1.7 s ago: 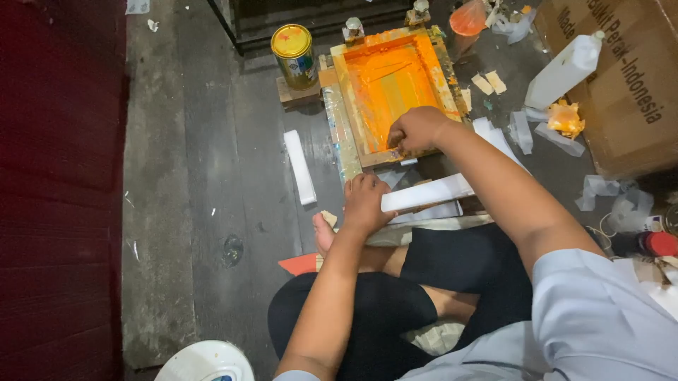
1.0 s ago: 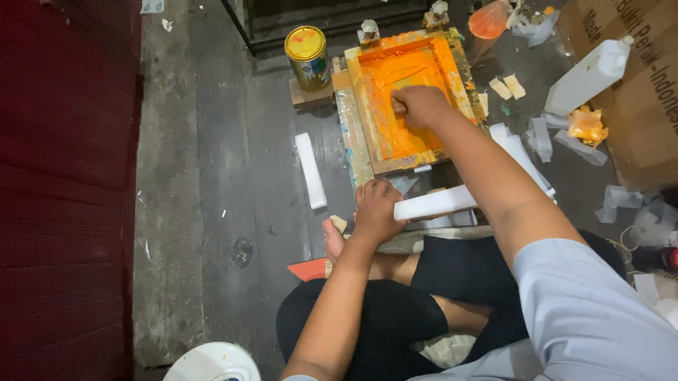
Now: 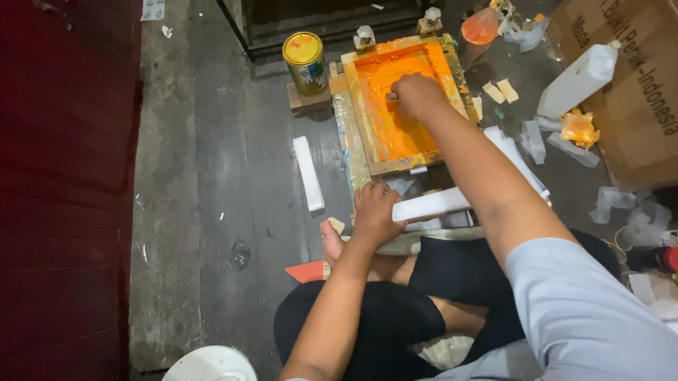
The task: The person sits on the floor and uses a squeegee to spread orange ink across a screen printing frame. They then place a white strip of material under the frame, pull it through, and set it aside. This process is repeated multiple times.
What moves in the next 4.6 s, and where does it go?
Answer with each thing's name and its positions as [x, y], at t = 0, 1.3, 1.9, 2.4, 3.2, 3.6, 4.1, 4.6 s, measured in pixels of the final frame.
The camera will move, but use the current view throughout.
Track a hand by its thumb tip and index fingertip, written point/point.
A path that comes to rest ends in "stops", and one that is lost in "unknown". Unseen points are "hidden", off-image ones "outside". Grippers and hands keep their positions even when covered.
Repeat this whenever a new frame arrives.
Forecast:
wooden squeegee: [394, 96] [391, 106] [412, 136] [388, 101] [400, 137] [391, 97] [397, 117] [399, 124]
right hand: [406, 104]/[398, 99] [398, 112]/[384, 98] [421, 138]/[416, 139] [398, 108]/[397, 108] [412, 141]/[412, 138] [399, 100]/[394, 99] [400, 124]/[400, 119] [403, 127]/[408, 124]

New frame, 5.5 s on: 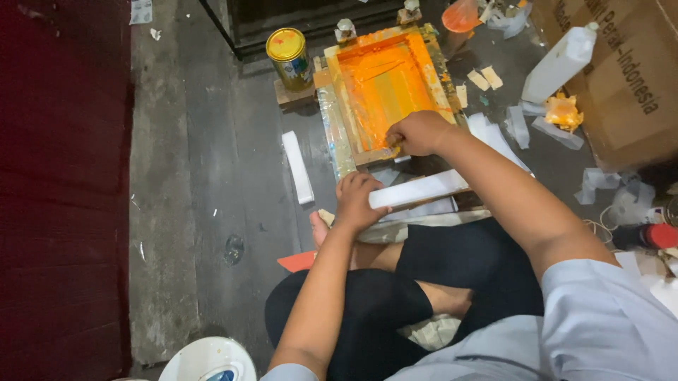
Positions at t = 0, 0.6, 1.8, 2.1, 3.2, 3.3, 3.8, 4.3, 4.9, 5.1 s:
wooden squeegee: [398, 146] [497, 118] [561, 102] [598, 77] [645, 71] [643, 72] [605, 91] [553, 111] outside outside
wooden screen printing frame with orange ink: [388, 92] [388, 92] [397, 90] [399, 81] [415, 78] [416, 78] [413, 86] [407, 92] [427, 91] [427, 91]
translucent white strip: [403, 159] [403, 159] [403, 159] [403, 159] [404, 156] [405, 158] [412, 176] [413, 177] [397, 153] [386, 164]
left hand: [388, 211]/[381, 189] [396, 210]/[385, 191] [409, 198]/[389, 190] [409, 181]/[392, 165] [392, 191]/[394, 179] [393, 197]/[393, 183] [390, 211]/[393, 199] [388, 215]/[389, 205] [389, 207]/[377, 195] [389, 204]/[377, 194]
right hand: [408, 144]/[394, 141] [441, 143]/[427, 121] [438, 141]/[431, 135] [441, 125]/[435, 122] [446, 120]/[440, 116] [446, 120]/[439, 117] [441, 133]/[435, 121] [434, 146]/[423, 129] [422, 180]/[407, 162] [408, 178]/[396, 174]

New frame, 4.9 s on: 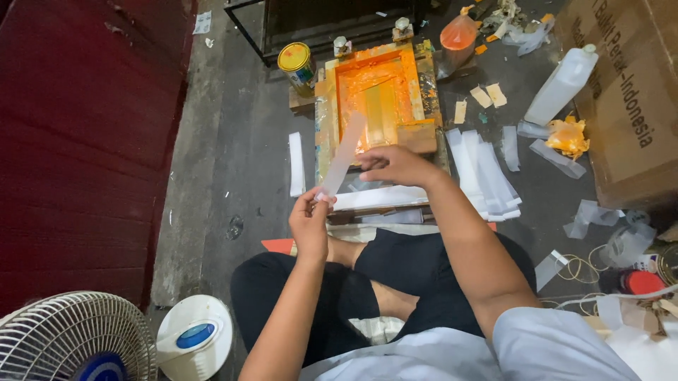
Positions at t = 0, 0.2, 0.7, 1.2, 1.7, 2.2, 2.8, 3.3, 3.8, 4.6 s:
translucent white strip: [343, 155] [337, 164] [340, 174] [350, 169] [358, 170] [363, 171] [367, 172] [368, 178] [372, 174] [353, 156]
left hand: [327, 200]/[321, 189] [331, 198]/[325, 189] [327, 193]/[331, 190] [337, 198]/[337, 194] [344, 203]/[348, 197] [348, 200]/[353, 195] [350, 199]/[356, 197] [343, 207]/[356, 206] [354, 214]/[350, 202] [340, 201]/[332, 195]
right hand: [360, 181]/[359, 164] [350, 177]/[347, 174] [345, 191]/[344, 187] [351, 178]/[353, 176] [362, 161]/[365, 160] [372, 145]/[375, 146] [389, 131]/[388, 128] [394, 137]/[390, 133] [400, 113]/[376, 120] [349, 190]/[343, 178]

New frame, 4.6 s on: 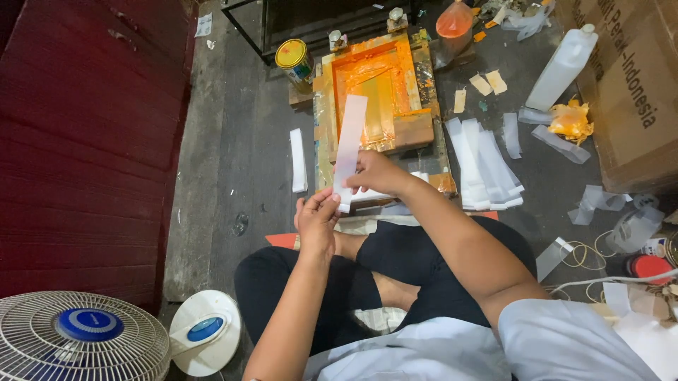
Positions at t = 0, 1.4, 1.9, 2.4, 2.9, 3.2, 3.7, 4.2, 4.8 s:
translucent white strip: [349, 150] [345, 192] [300, 172] [291, 151] [300, 155] [302, 157] [304, 161] stops
left hand: [338, 196]/[331, 190] [338, 232]/[334, 221] [306, 203]/[310, 199] [298, 189]/[292, 183] [306, 190]/[305, 179] [308, 188]/[305, 179] [314, 199]/[314, 199] stops
right hand: [347, 185]/[340, 173] [354, 162]/[348, 153] [290, 152]/[284, 147] [288, 125]/[282, 123] [304, 129]/[298, 130] [305, 137]/[302, 129] [305, 136]/[298, 125] [305, 145]/[298, 128] [303, 145]/[293, 129]

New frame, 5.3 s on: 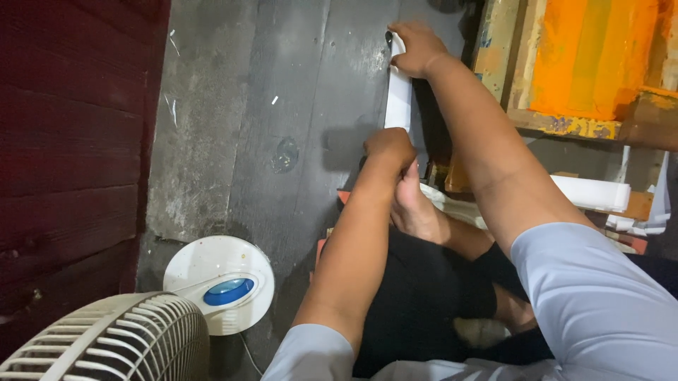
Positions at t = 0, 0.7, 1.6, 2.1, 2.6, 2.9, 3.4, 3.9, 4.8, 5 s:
translucent white strip: [398, 91] [416, 91] [429, 107] stops
left hand: [406, 156]/[400, 154] [410, 138]/[399, 141] [470, 181]/[451, 173] [507, 216]/[500, 192] [489, 219]/[505, 177] [484, 208]/[487, 174] [479, 207]/[480, 176] [477, 208]/[483, 181] [489, 212]/[488, 181] [486, 211]/[484, 179]
right hand: [397, 63]/[392, 24] [429, 135]/[419, 122] [616, 201]/[618, 174] [646, 207]/[637, 189] [562, 214]/[564, 178] [545, 213]/[540, 180] [554, 207]/[545, 182] [550, 205]/[544, 184] [549, 212]/[542, 187] [559, 215]/[550, 189]

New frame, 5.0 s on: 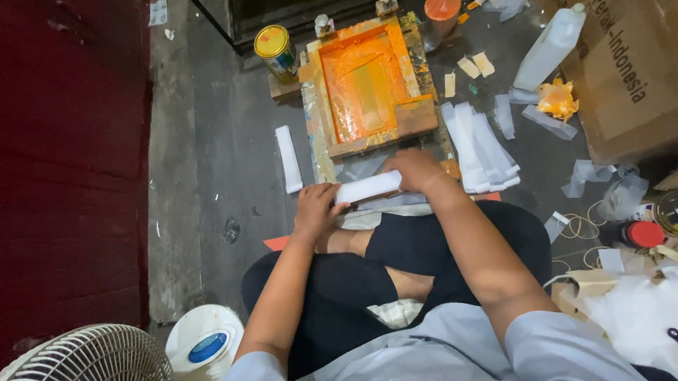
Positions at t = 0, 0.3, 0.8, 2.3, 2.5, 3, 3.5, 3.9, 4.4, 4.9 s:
translucent white strip: [369, 187] [368, 188] [373, 183] [354, 142] [363, 133] [381, 157] [396, 164] [398, 163] [403, 161] [403, 160]
left hand: [348, 204]/[339, 186] [346, 204]/[338, 185] [347, 203]/[338, 185] [350, 160]/[332, 143] [373, 181]/[346, 152] [379, 198]/[362, 174] [380, 205]/[376, 191] [363, 189]/[385, 185] [374, 202]/[378, 197] [383, 205]/[385, 196]
right hand: [403, 187]/[389, 173] [401, 186]/[390, 173] [400, 184]/[390, 169] [368, 170]/[369, 166] [367, 169]/[371, 163] [377, 153]/[380, 148] [395, 124]/[400, 122] [398, 118]/[400, 113] [409, 107]/[401, 102] [407, 110]/[395, 103]

